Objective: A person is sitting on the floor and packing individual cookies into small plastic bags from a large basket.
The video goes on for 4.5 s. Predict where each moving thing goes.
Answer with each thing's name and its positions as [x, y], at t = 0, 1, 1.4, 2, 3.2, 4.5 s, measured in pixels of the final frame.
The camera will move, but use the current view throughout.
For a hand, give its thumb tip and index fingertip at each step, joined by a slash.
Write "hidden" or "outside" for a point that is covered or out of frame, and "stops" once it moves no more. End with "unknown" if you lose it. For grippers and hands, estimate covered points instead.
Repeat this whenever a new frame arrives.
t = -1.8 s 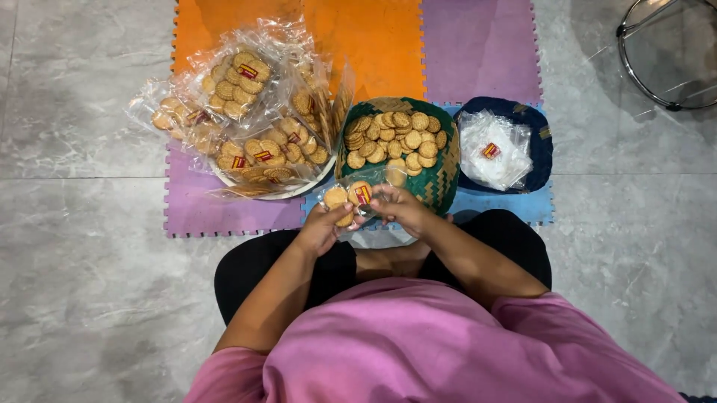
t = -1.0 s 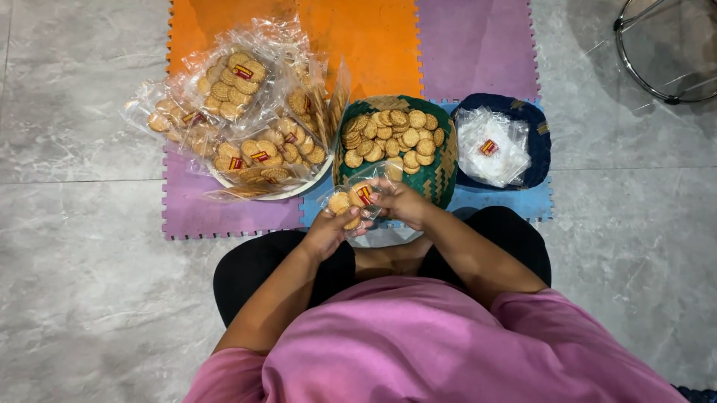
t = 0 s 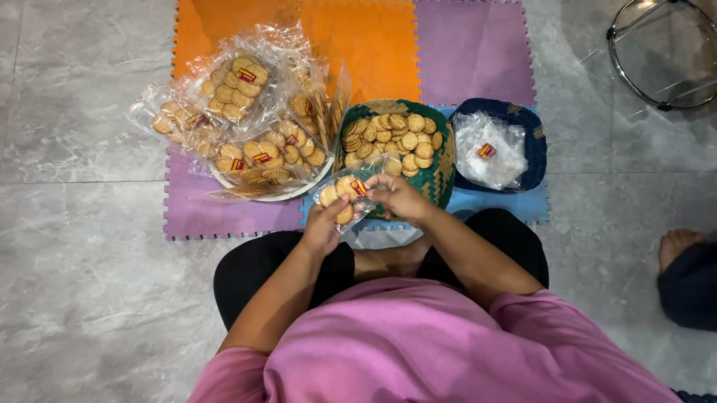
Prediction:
clear plastic cookie bag with red label: [352, 194] [333, 178] [336, 179] [338, 187] [345, 195] [345, 196]
round golden cookie: [392, 167] [391, 164] [392, 147] [382, 159] [362, 197] [349, 206]
left hand: [346, 198]/[344, 196] [308, 188]/[315, 187] [313, 188]/[320, 189] [317, 190]/[322, 190] [334, 201]/[331, 193] [336, 203]/[334, 198]
right hand: [367, 194]/[363, 186] [390, 193]/[388, 179] [400, 143]/[410, 136] [385, 158]/[392, 145] [370, 198]/[365, 183] [372, 199]/[357, 192]

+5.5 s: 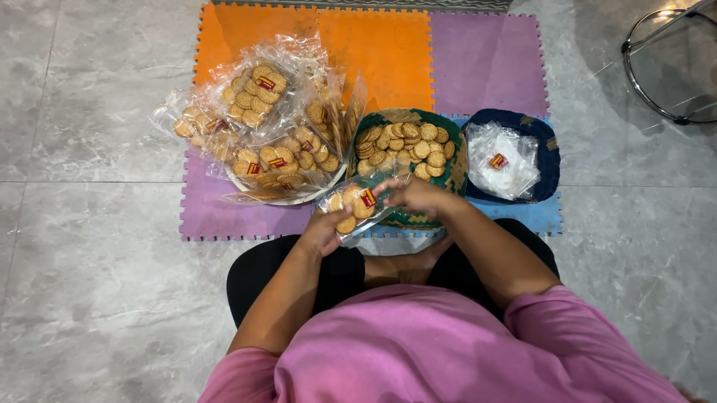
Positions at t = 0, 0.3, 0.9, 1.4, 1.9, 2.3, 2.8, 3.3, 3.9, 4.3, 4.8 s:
clear plastic cookie bag with red label: [361, 200] [362, 203] [361, 202] [360, 202] [343, 183] [339, 186] [339, 185] [338, 185] [347, 195] [350, 199] [358, 205]
round golden cookie: [402, 172] [402, 172] [402, 172] [402, 172] [402, 172] [400, 177] [401, 181] [410, 161] [402, 163] [382, 184] [368, 197]
left hand: [348, 213]/[347, 203] [361, 230]/[354, 187] [350, 203]/[350, 191] [352, 210]/[349, 200] [327, 196]/[327, 185] [322, 199]/[325, 185] [321, 197]/[324, 185] [317, 199]/[320, 184] [327, 204]/[330, 192] [331, 210]/[331, 195] [344, 215]/[343, 203]
right hand: [385, 203]/[373, 194] [370, 205]/[374, 201] [376, 205]/[374, 199] [377, 205]/[366, 192] [397, 147]/[396, 144] [402, 190]/[402, 177] [404, 192]/[405, 187] [413, 169]/[417, 147] [405, 167]/[412, 155] [393, 187]/[389, 173] [379, 205]/[377, 186]

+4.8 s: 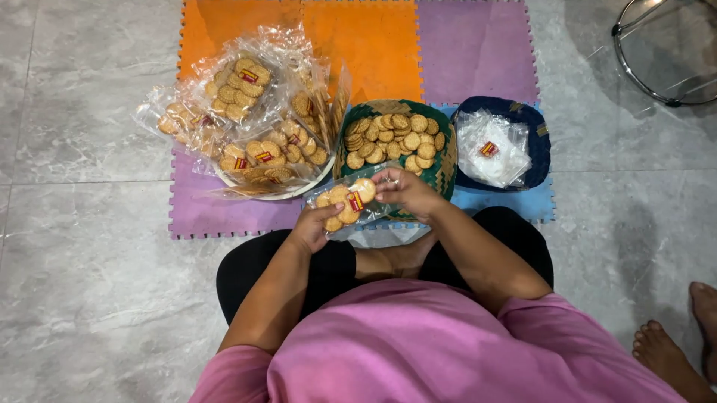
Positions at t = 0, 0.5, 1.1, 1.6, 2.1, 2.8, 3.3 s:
clear plastic cookie bag with red label: [354, 199] [358, 199] [370, 216] [345, 185] [344, 182] [352, 192] [362, 196]
round golden cookie: [363, 190] [360, 190] [366, 207] [338, 186] [336, 181] [343, 190] [352, 197]
round golden cookie: hidden hidden hidden [397, 171] [400, 158] [406, 131] [377, 148]
left hand: [340, 209]/[339, 197] [349, 210]/[347, 200] [365, 222]/[368, 206] [336, 198]/[337, 186] [337, 192]/[339, 182] [350, 207]/[346, 190] [359, 215]/[354, 196]
right hand: [374, 199]/[372, 179] [378, 196]/[375, 186] [384, 196]/[377, 183] [404, 173]/[399, 166] [394, 183]/[399, 180] [414, 135]/[420, 115] [381, 153]/[384, 135]

